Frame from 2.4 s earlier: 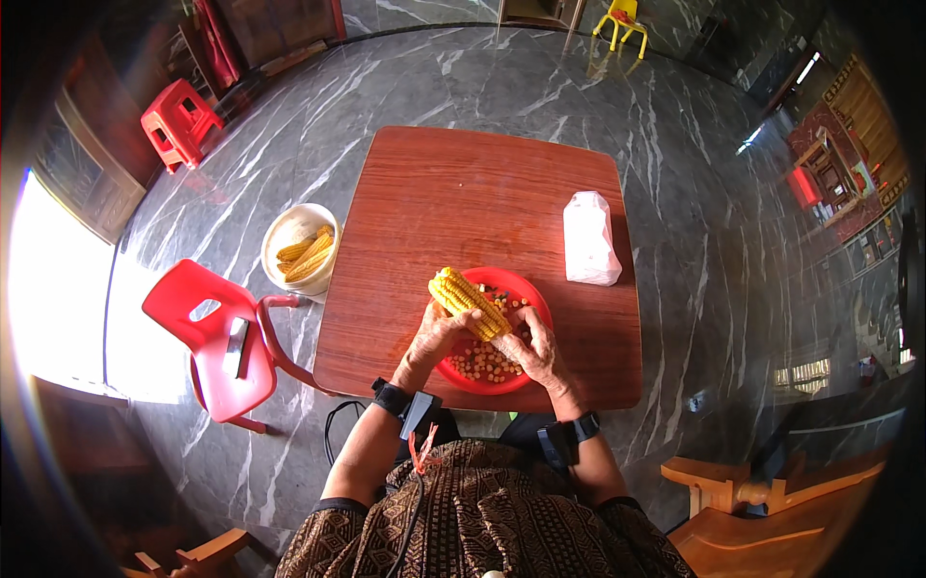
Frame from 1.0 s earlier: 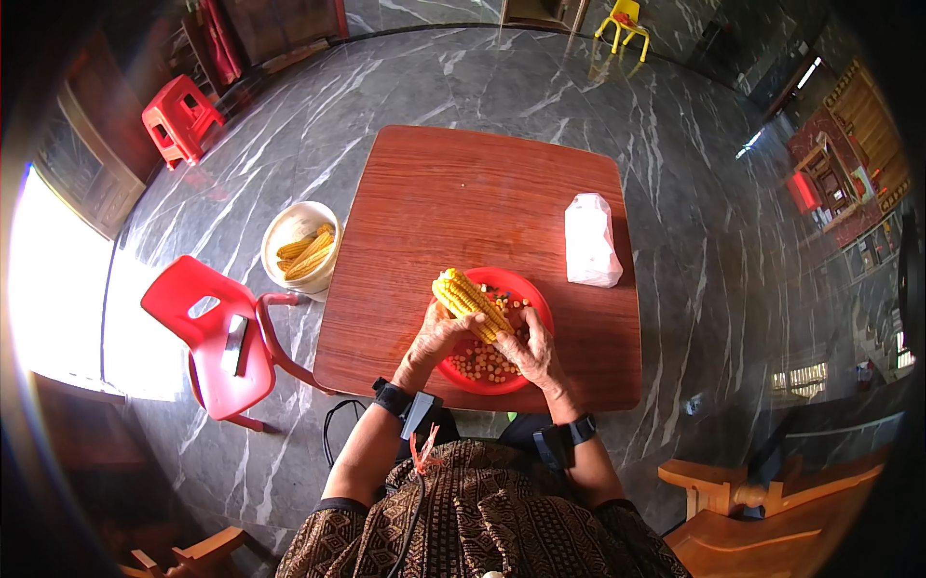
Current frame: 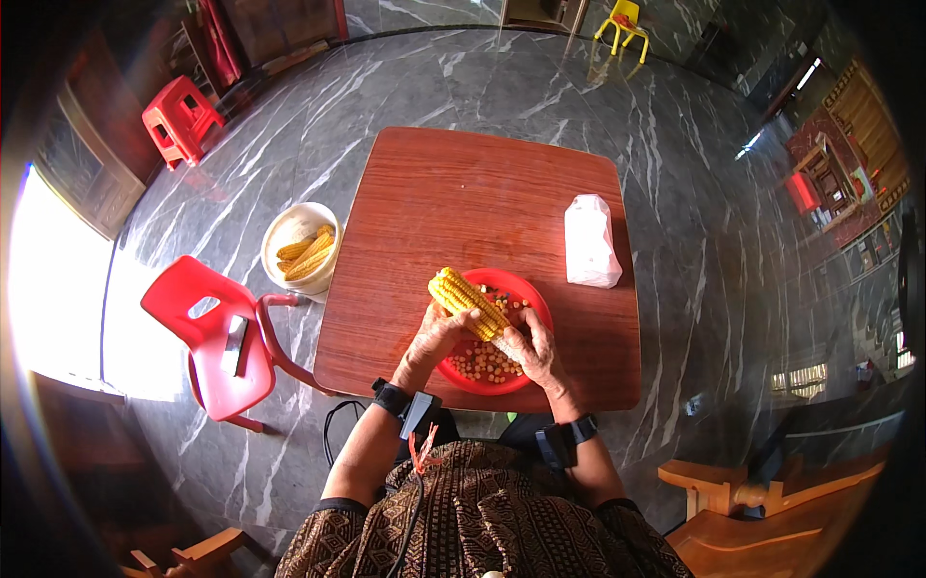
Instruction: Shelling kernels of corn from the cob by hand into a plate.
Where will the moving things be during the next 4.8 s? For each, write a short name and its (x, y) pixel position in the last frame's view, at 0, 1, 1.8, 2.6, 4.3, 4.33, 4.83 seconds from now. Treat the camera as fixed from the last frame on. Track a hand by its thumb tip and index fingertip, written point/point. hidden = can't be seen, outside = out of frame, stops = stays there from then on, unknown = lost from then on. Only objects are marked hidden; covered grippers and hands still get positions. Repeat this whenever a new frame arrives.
right hand: (507, 330)/(515, 319) (504, 330)/(513, 314) (505, 337)/(513, 322) (496, 337)/(513, 324) (500, 344)/(507, 327) (499, 344)/(505, 328) (493, 345)/(499, 335)

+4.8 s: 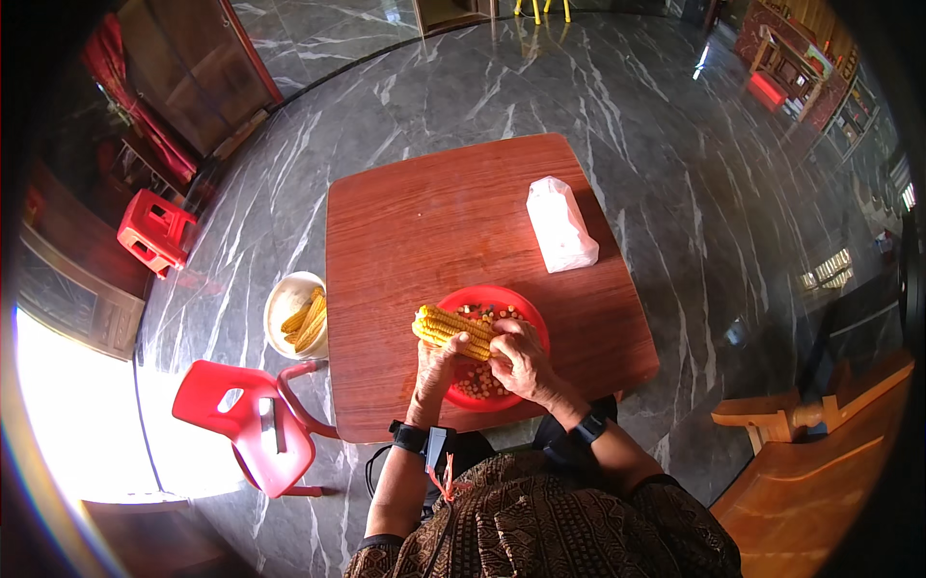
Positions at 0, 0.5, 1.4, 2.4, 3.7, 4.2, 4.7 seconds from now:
right hand: (495, 358)/(496, 348) (504, 344)/(511, 338) (500, 351)/(507, 338) (506, 337)/(513, 333) (494, 350)/(502, 330) (502, 346)/(505, 333) (510, 343)/(505, 334)

